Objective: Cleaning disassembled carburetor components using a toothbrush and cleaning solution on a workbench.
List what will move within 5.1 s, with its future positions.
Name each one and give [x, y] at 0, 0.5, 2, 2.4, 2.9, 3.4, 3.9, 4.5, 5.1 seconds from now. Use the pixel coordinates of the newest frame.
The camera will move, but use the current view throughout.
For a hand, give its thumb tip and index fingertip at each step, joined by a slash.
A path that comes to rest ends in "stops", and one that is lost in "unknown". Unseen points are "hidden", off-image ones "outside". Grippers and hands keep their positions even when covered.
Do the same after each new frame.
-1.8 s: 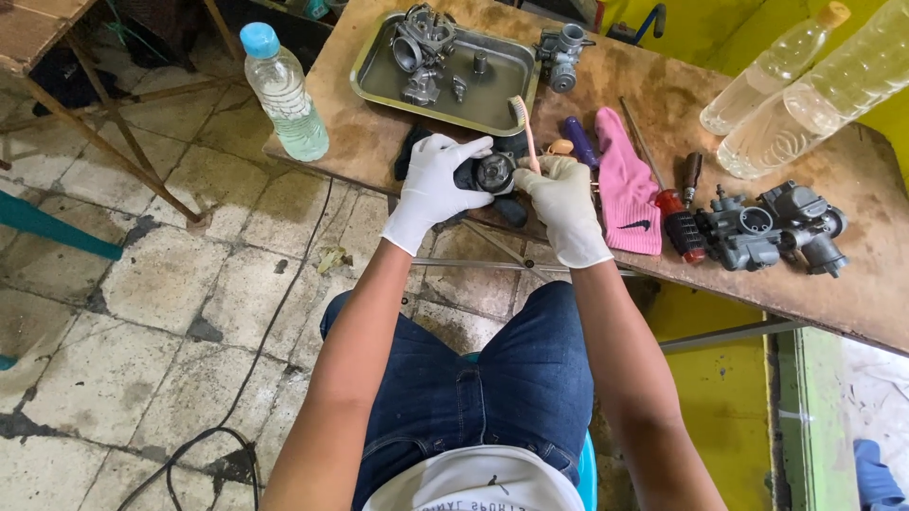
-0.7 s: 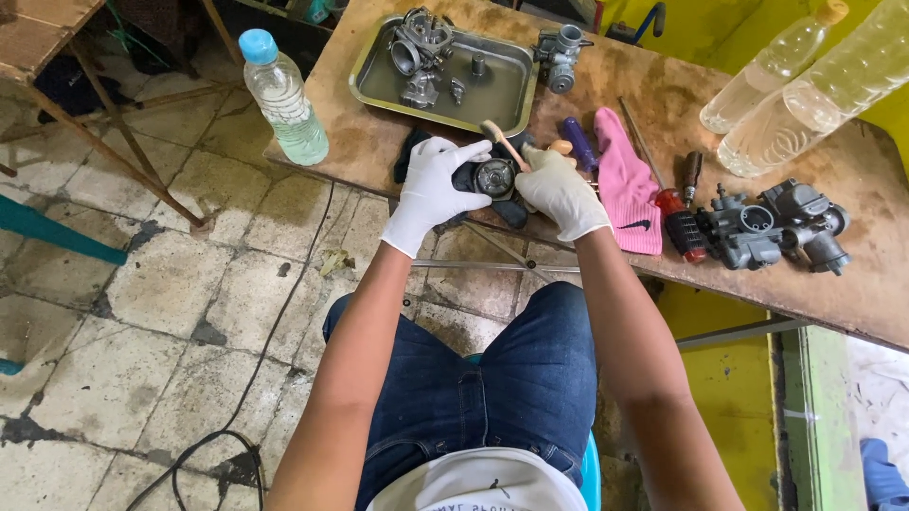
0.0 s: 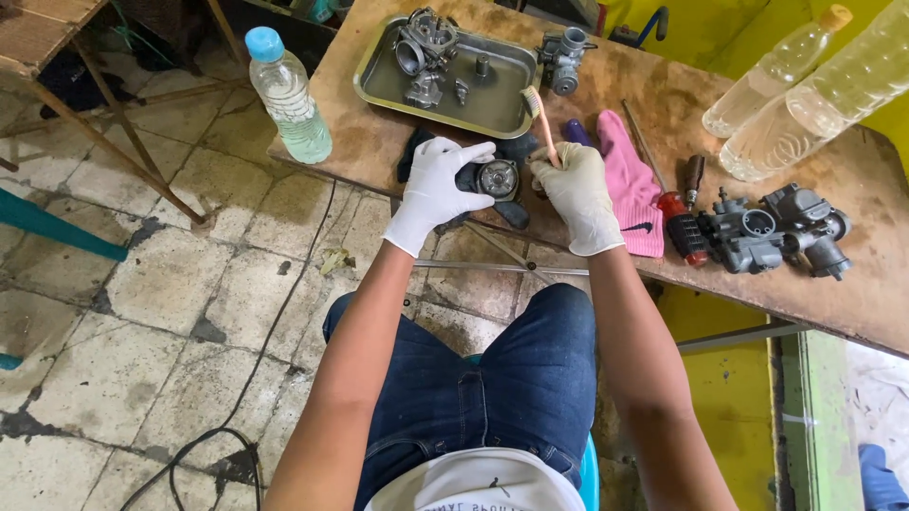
pink toothbrush: [547, 136] [538, 134] [543, 150] [552, 204] [533, 203] [527, 182] [535, 177] [535, 179] [519, 181]
left hand: [495, 207]/[494, 144] [496, 208]/[494, 145] [490, 205]/[494, 152] [493, 204]/[497, 158] [496, 204]/[496, 165] [492, 207]/[494, 162] [489, 206]/[492, 150] stops
right hand: [535, 164]/[532, 158] [531, 158]/[530, 158] [535, 186]/[535, 161] [558, 242]/[547, 212] [544, 246]/[538, 208] [524, 190]/[528, 196] [549, 202]/[539, 180] [542, 212]/[537, 197] [531, 197]/[533, 195]

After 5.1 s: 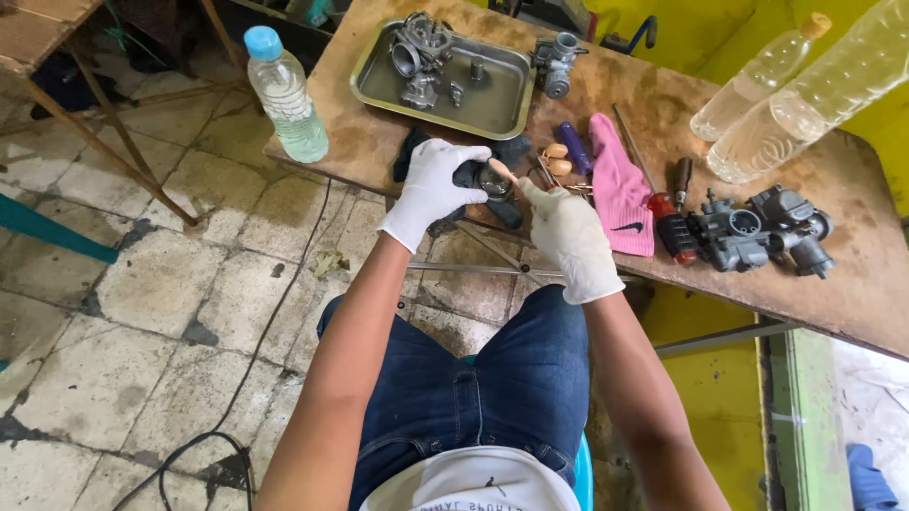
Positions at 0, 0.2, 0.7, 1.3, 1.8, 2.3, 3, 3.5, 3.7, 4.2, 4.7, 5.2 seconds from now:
pink toothbrush: [514, 180] [526, 196] [507, 198] [509, 198] [502, 195] [520, 180] [522, 191] [524, 189] [504, 183] [512, 178] [520, 178] [532, 197]
right hand: [526, 196]/[528, 195] [546, 224]/[523, 196] [533, 236]/[512, 202] [533, 233]/[515, 201] [532, 236]/[512, 202] [541, 219]/[528, 183] [552, 227]/[531, 196] [554, 225]/[535, 195] [532, 225]/[514, 188] [537, 215]/[520, 182] [542, 212]/[528, 179] [546, 232]/[543, 208]

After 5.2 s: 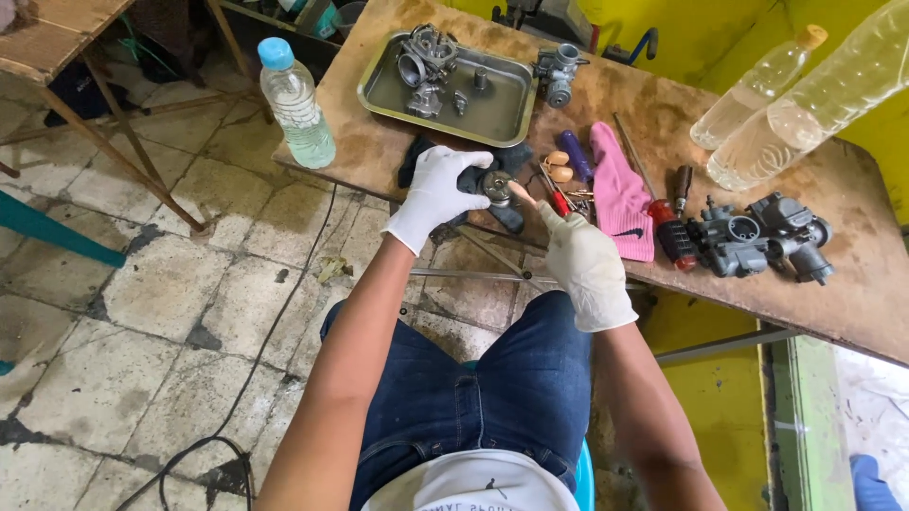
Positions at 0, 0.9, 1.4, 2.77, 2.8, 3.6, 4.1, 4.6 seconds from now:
pink toothbrush: [533, 203] [516, 207] [506, 188] [523, 195] [523, 190] [521, 196] [519, 196] [518, 187]
right hand: [547, 238]/[544, 213] [545, 249]/[528, 214] [535, 226]/[517, 190] [546, 232]/[533, 197] [546, 229]/[532, 195] [545, 234]/[531, 203] [545, 225]/[536, 203] [540, 228]/[529, 192]

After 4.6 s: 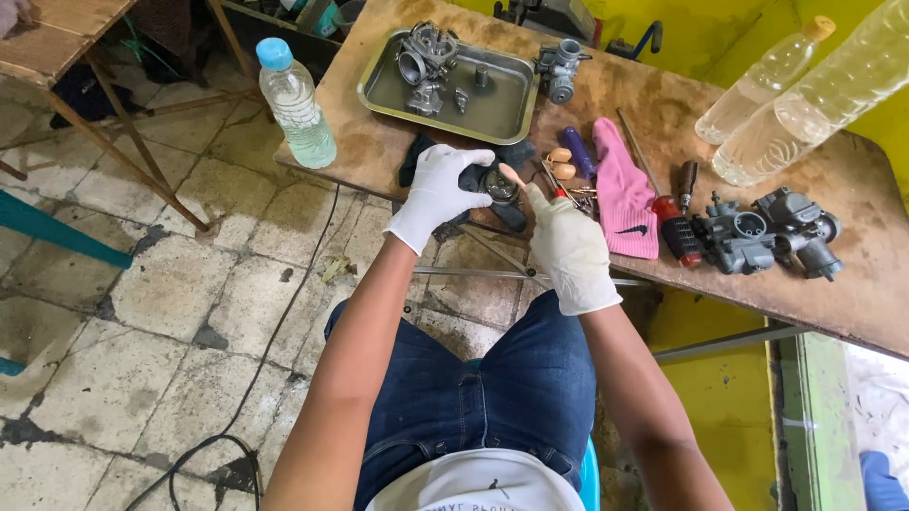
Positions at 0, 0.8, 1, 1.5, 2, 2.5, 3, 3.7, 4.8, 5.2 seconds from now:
pink toothbrush: [521, 185] [531, 191] [507, 186] [531, 189] [515, 202] [534, 187] [521, 171] [523, 169] [503, 158] [510, 149]
right hand: [543, 225]/[532, 189] [551, 228]/[542, 192] [532, 226]/[516, 190] [552, 229]/[540, 195] [538, 236]/[520, 199] [551, 221]/[542, 192] [537, 187]/[532, 161] [532, 193]/[532, 171] [485, 205]/[507, 172] [487, 202]/[506, 166]

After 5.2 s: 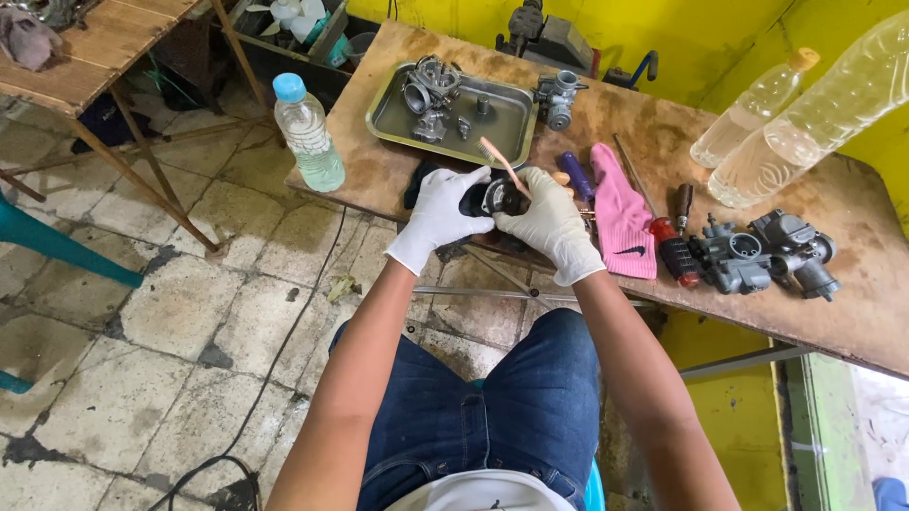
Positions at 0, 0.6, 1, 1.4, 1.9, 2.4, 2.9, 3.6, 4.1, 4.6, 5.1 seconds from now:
pink toothbrush: [511, 173] [519, 177] [523, 193] [514, 196] [519, 195] [505, 196] [514, 193] [502, 211] [501, 207] [509, 201] [518, 211]
round metal carburetor cap: [501, 199] [487, 190] [489, 190] [486, 194] [490, 193] [489, 192] stops
left hand: [491, 231]/[487, 171] [491, 212]/[485, 172] [492, 215]/[484, 189] [492, 216]/[484, 190] [493, 216]/[484, 190] [494, 215]/[486, 185] [494, 212]/[484, 174] [497, 214]/[495, 186] [496, 212]/[493, 183] stops
right hand: [490, 223]/[508, 188] [522, 203]/[521, 178] [533, 225]/[525, 195] [530, 231]/[522, 194] [535, 228]/[530, 197] [528, 229]/[516, 195] [533, 226]/[524, 192] [531, 246]/[516, 208] [526, 230]/[522, 214] [531, 230]/[523, 195] [530, 244]/[525, 210]

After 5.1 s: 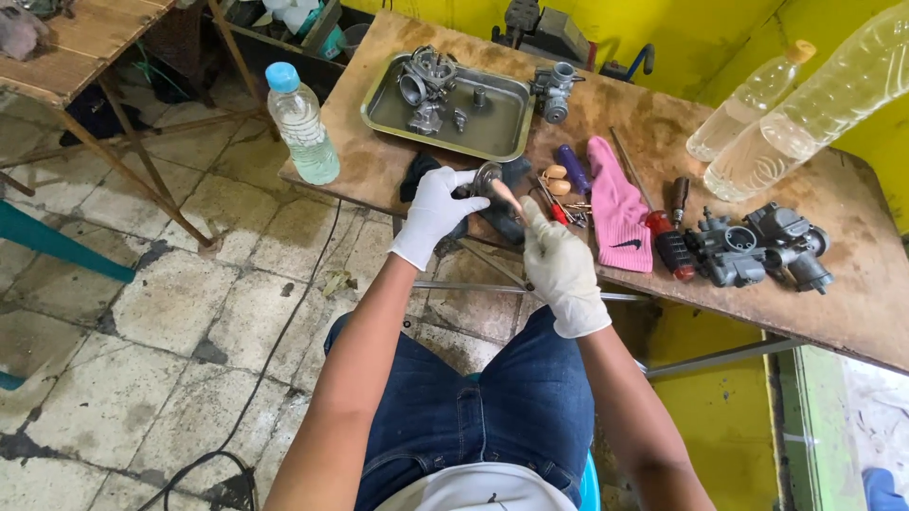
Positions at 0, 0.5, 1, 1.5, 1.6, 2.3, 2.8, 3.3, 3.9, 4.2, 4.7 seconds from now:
round metal carburetor cap: [486, 179] [477, 166] [479, 166] [484, 193] [484, 196] [503, 132] [486, 126] [480, 129] [489, 127] [492, 125] [494, 116]
left hand: [491, 205]/[485, 174] [486, 188]/[476, 164] [483, 190]/[478, 166] [478, 201]/[478, 197] [478, 202]/[476, 199] [479, 192]/[471, 156] [474, 189]/[466, 156] stops
right hand: [526, 238]/[522, 204] [538, 218]/[528, 189] [529, 208]/[522, 180] [505, 209]/[494, 191] [506, 209]/[495, 194] [523, 141]/[519, 127] [498, 129]/[509, 133] [496, 143]/[500, 138] [506, 122]/[502, 122] [513, 116]/[512, 118] [509, 108]/[508, 107]

